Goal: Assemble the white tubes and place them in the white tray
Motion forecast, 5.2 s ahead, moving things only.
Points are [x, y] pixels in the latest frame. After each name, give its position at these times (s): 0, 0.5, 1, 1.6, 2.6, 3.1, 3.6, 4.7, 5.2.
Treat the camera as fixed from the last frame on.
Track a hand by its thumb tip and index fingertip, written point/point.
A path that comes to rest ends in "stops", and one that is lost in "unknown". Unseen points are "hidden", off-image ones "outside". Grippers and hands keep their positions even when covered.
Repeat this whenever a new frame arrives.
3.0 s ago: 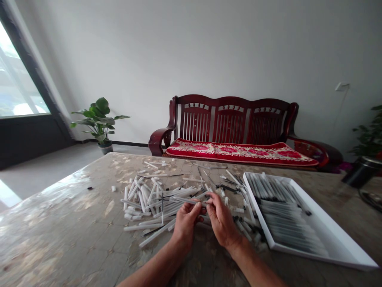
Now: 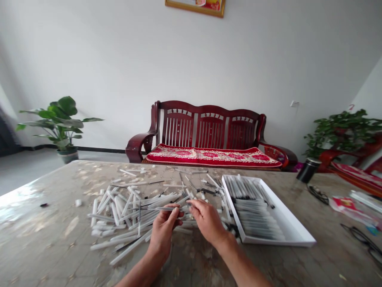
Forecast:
translucent white pen tube: [175, 208] [195, 205] [183, 218] [194, 217] [199, 224] [256, 210] [255, 204] hidden hidden
translucent pen cap: hidden hidden hidden [208, 211] [206, 224] hidden hidden hidden hidden
left hand: [180, 209]/[177, 207] [190, 216]/[188, 212] [185, 213]/[189, 217] [188, 223]/[192, 222] [195, 231]/[197, 231] [190, 226]/[195, 213] [196, 234]/[200, 237] [182, 219]/[186, 215] [175, 210]/[177, 210]
right hand: [191, 208]/[184, 204] [210, 207]/[207, 209] [208, 224]/[204, 225] [213, 214]/[208, 212] [205, 230]/[200, 230] [261, 210]/[256, 210] [264, 205]/[258, 205] [194, 204]/[190, 206] [192, 209]/[192, 206]

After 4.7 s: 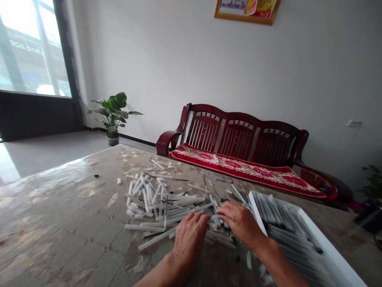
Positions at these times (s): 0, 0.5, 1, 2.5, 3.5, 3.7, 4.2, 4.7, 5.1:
thin pen refill: hidden hidden [212, 203] [216, 225] hidden hidden hidden hidden hidden
left hand: [206, 226]/[210, 222] [202, 214]/[203, 215] [204, 210]/[200, 211] [204, 207]/[200, 212] [197, 203]/[194, 208] [197, 203]/[193, 209] [198, 205]/[195, 209] [202, 207]/[197, 209] [202, 207]/[196, 209]
right hand: [221, 214]/[215, 214] [215, 218]/[215, 215] [215, 219]/[218, 217] [226, 233]/[222, 232] [210, 214]/[204, 217] [211, 213]/[206, 219] [214, 217]/[213, 216] [215, 221]/[211, 220] [216, 219]/[212, 219]

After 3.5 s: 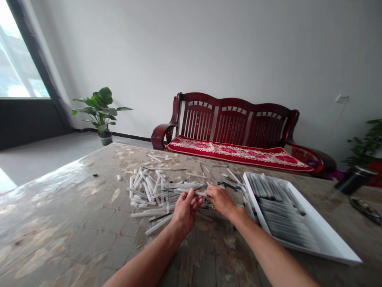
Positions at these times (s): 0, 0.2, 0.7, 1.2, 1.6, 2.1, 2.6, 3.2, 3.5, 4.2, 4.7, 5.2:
translucent white pen tube: [193, 192] [193, 193] [194, 193] [198, 195] [198, 196] [197, 196] [198, 197] [198, 198] [198, 197] [201, 196] [211, 218] [202, 201]
left hand: [194, 189]/[192, 193] [195, 188]/[192, 194] [196, 190]/[193, 194] [199, 191]/[195, 194] [199, 191]/[194, 194] [198, 193]/[195, 195] [201, 195]/[197, 196] [202, 195]/[198, 197] [202, 195]/[198, 197] [208, 198]/[202, 195] [215, 207]/[215, 214] [203, 196]/[203, 197]
right hand: [208, 197]/[203, 200] [208, 196]/[205, 201] [211, 198]/[210, 198] [212, 202]/[209, 201] [213, 200]/[210, 200] [211, 199]/[209, 200] [214, 194]/[211, 207] [212, 197]/[211, 205] [211, 196]/[211, 205] [217, 191]/[217, 209] [222, 194]/[224, 205] [245, 222]/[238, 220]

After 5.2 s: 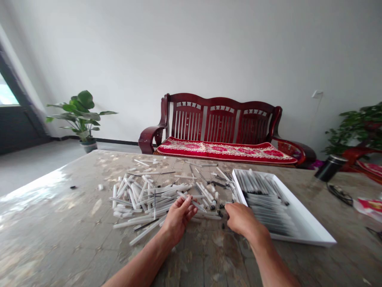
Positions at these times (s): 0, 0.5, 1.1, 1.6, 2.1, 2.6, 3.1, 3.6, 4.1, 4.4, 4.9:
translucent white pen tube: [190, 203] [188, 199] [189, 199] [194, 200] [207, 190] [260, 190] hidden hidden hidden hidden hidden
translucent white pen tube: hidden hidden hidden hidden hidden hidden hidden hidden [180, 195] [187, 192] [189, 194]
translucent pen cap: [223, 206] [206, 201] [203, 203] [204, 203] hidden hidden hidden hidden hidden hidden hidden
left hand: [191, 197]/[191, 198] [186, 194]/[184, 197] [187, 195]/[184, 197] [191, 196]/[188, 196] [197, 201]/[194, 200] [194, 197]/[190, 198] [199, 202]/[196, 203] [199, 203]/[198, 209] [183, 192]/[186, 200] [189, 195]/[190, 197] [188, 198]/[190, 196]
right hand: [234, 219]/[227, 217] [210, 207]/[201, 199] [205, 204]/[198, 199] [200, 205]/[198, 204] [213, 196]/[210, 195] [271, 193]/[265, 192] [228, 190]/[222, 189] [202, 194]/[200, 194] [204, 197]/[202, 196] [205, 198]/[204, 195] [213, 197]/[209, 196]

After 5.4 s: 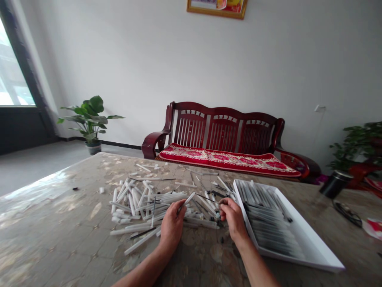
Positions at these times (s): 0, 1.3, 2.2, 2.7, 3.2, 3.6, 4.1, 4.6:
translucent white pen tube: [187, 202] [168, 203] [167, 203] [167, 203] [167, 203] [167, 204] [166, 201] [190, 209]
thin pen refill: [208, 199] [193, 212] [193, 214] [193, 214] [192, 215] [192, 213] [191, 210] hidden
left hand: [186, 207]/[188, 202] [171, 200]/[171, 200] [169, 200]/[169, 200] [168, 200]/[169, 200] [168, 200]/[169, 201] [169, 200]/[170, 201] [168, 198]/[170, 199] [197, 209]/[195, 214]
right hand: [222, 205]/[221, 204] [209, 215]/[205, 215] [209, 218]/[203, 218] [209, 218]/[203, 217] [207, 217]/[201, 218] [210, 213]/[203, 212] [203, 216]/[200, 222] [194, 224]/[197, 214]

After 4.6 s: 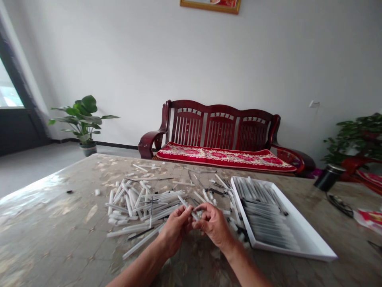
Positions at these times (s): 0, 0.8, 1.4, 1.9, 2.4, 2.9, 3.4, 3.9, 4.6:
translucent white pen tube: [188, 208] [183, 206] [179, 206] [182, 207] [185, 209] [186, 212] stops
small black pen tip: hidden [220, 212] [202, 205] [200, 208] [200, 211] hidden hidden hidden hidden
left hand: [194, 207]/[193, 212] [189, 205]/[187, 207] [187, 204]/[184, 205] [190, 206]/[186, 206] [190, 208]/[187, 208] [192, 211]/[189, 212] stops
right hand: [191, 222]/[195, 212] [222, 214]/[220, 215] [201, 206]/[201, 205] [199, 208]/[201, 208] [201, 211]/[199, 213] [204, 209]/[201, 220] [201, 212]/[200, 221] [199, 213]/[199, 222] [198, 213]/[199, 224]

